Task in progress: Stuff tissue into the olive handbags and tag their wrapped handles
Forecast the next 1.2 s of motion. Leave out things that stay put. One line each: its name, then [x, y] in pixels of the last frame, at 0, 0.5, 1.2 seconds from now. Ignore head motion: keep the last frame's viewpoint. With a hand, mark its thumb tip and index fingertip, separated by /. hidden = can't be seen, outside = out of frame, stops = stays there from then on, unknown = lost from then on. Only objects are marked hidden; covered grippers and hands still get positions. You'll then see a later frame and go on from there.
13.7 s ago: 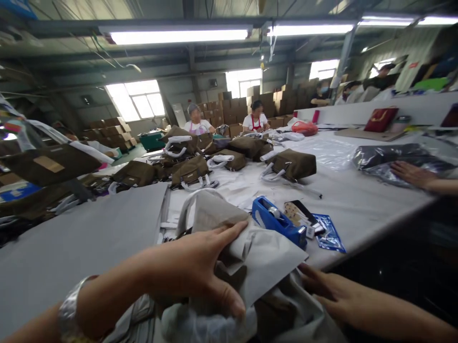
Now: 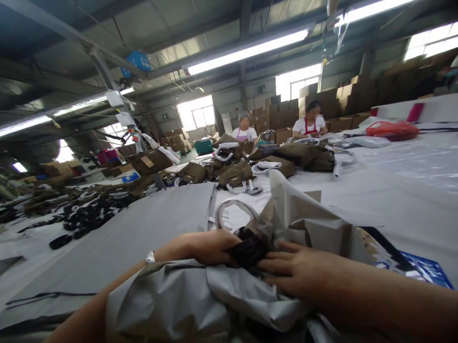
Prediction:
olive handbag with wrapped handles: [247, 238] [247, 238] [259, 306]
grey tissue paper sheet: [243, 281] [248, 291] [235, 277]
coiled black strap: [248, 252] [266, 266] hidden
left hand: [236, 266]/[246, 265] [255, 293]/[262, 289] [221, 250]/[234, 234]

